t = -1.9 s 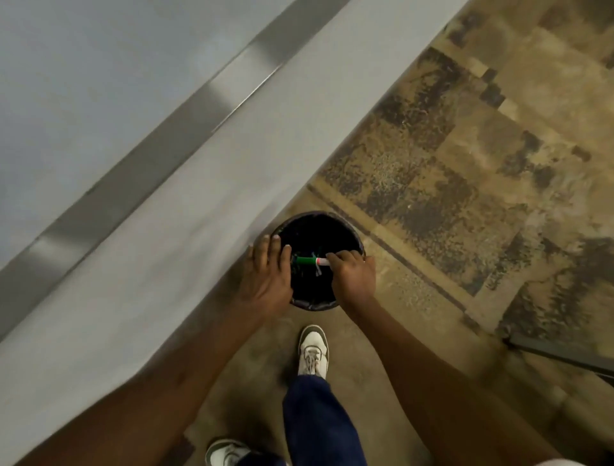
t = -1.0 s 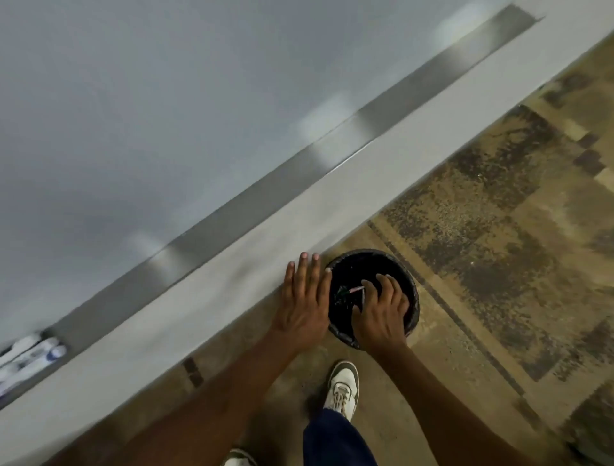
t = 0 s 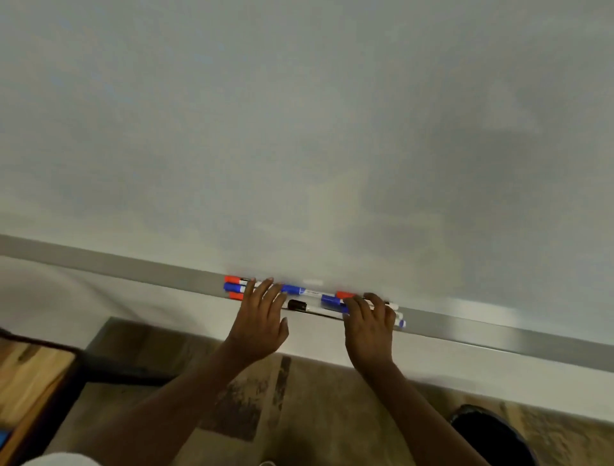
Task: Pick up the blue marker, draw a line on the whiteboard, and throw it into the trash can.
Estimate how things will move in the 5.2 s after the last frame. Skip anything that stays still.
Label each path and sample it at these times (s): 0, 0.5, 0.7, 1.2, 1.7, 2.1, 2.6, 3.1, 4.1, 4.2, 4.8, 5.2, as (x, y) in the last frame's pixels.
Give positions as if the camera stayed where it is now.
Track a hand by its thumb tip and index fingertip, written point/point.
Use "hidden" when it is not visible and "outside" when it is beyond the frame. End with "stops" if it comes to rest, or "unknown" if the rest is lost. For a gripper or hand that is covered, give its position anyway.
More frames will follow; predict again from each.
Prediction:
blue marker with black label: (345, 304) (345, 305) (346, 303) (327, 249) (265, 45) outside hidden outside (412, 47) (413, 54) (402, 86) (431, 166)
left hand: (286, 322)/(282, 301) (250, 313)/(249, 296) (261, 311)/(261, 295) (289, 272)/(290, 215) outside/(188, 19) unknown
right hand: (352, 327)/(348, 303) (348, 322)/(347, 308) (346, 316)/(344, 305) (287, 250)/(283, 238) (271, 10)/outside unknown

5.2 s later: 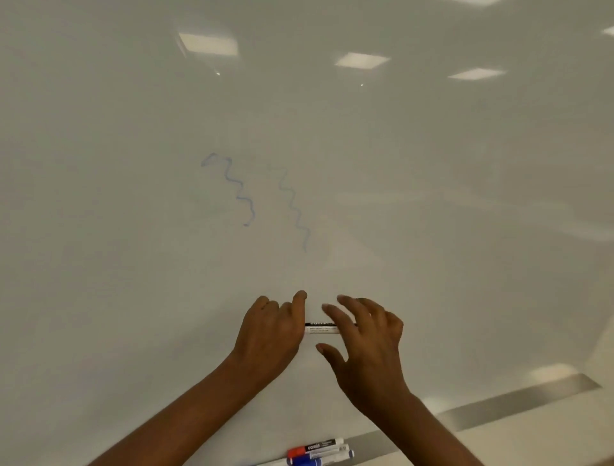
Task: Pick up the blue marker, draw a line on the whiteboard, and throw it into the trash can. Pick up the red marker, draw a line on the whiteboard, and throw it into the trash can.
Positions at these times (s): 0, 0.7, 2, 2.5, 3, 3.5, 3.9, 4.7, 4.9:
blue marker with black label: (317, 329) (456, 418) outside outside hidden hidden hidden hidden hidden
left hand: (290, 320)/(293, 297) (440, 424)/(441, 381) outside outside outside/(459, 448) outside/(284, 454) outside outside outside/(182, 442)
right hand: (317, 348)/(326, 305) (460, 433)/(459, 407) outside outside outside outside outside outside outside

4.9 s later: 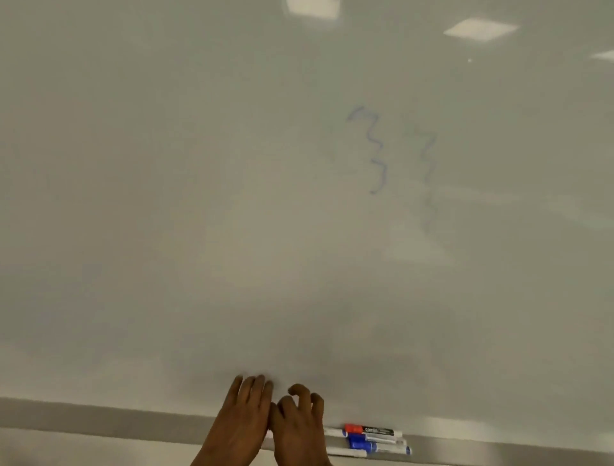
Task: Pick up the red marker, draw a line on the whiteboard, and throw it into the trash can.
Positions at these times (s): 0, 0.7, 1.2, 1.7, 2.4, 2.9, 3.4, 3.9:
red-capped marker: (282, 419) (365, 298) (378, 258) (484, 214) (497, 182) (499, 263) (507, 288) (515, 333)
left hand: (259, 414)/(261, 386) (315, 309)/(347, 278) (375, 259)/(367, 244) (378, 195)/(388, 167) (388, 103)/(419, 80) (434, 160)/(430, 119) (489, 281)/(501, 172) (578, 312)/(513, 194)
right hand: (277, 429)/(277, 423) (371, 296)/(360, 294) (404, 274)/(438, 217) (489, 197)/(471, 197) (491, 160)/(489, 160) (491, 243)/(479, 248) (464, 269)/(447, 257) (466, 298)/(447, 291)

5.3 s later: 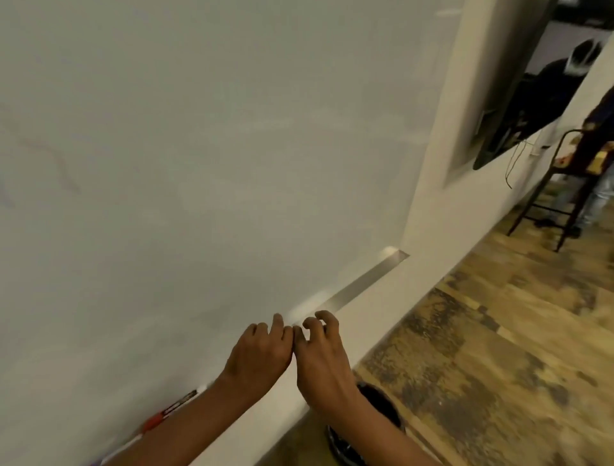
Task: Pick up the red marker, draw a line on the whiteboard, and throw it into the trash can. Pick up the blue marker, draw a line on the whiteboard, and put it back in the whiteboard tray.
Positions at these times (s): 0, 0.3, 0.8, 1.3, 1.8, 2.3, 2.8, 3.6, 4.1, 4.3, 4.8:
red-capped marker: hidden (352, 351) (379, 386) (368, 401) hidden hidden hidden hidden hidden hidden hidden
left hand: (268, 353)/(273, 334) (337, 382)/(342, 329) (353, 406)/(357, 378) (353, 401)/(353, 381) (357, 390)/(352, 371) (319, 385)/(314, 363) outside/(135, 462) outside outside outside outside
right hand: (310, 360)/(303, 336) (358, 375)/(361, 355) (389, 398)/(388, 387) (375, 408)/(376, 404) (360, 410)/(368, 384) (325, 399)/(333, 375) outside/(199, 430) outside outside outside outside

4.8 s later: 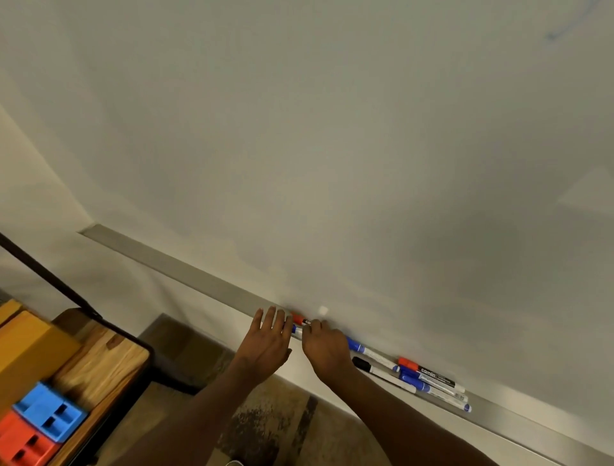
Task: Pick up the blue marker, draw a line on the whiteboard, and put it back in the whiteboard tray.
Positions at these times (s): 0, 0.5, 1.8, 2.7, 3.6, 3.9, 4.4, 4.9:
blue marker with white barrel: (301, 332) (307, 311) (361, 346) outside outside outside (594, 223) (522, 288)
left hand: (292, 347)/(287, 315) (285, 318)/(294, 299) (299, 282)/(285, 286) (362, 48)/outside outside outside outside (451, 194)/(430, 131)
right hand: (319, 354)/(317, 337) (313, 323)/(317, 319) (363, 403)/(384, 406) (499, 202)/outside outside outside (584, 183)/(558, 175) (487, 242)/(487, 212)

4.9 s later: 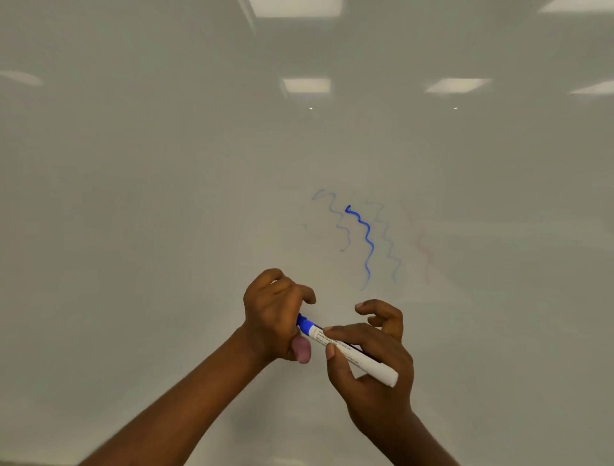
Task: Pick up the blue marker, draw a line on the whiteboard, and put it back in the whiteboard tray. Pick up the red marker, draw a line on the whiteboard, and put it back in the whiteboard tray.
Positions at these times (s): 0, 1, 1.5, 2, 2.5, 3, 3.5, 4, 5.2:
blue marker with white barrel: (346, 351) (322, 388) (275, 431) outside outside outside outside outside hidden
red-capped marker with worn label: hidden outside outside outside outside outside outside hidden (360, 349)
left hand: (310, 326)/(307, 299) (309, 363)/(296, 382) (264, 400)/(251, 427) (239, 434)/(222, 444) outside/(153, 457) outside outside outside (360, 340)/(343, 344)
right hand: (329, 337)/(327, 328) (323, 389)/(313, 368) (278, 443)/(283, 418) outside outside outside outside outside (358, 352)/(375, 317)

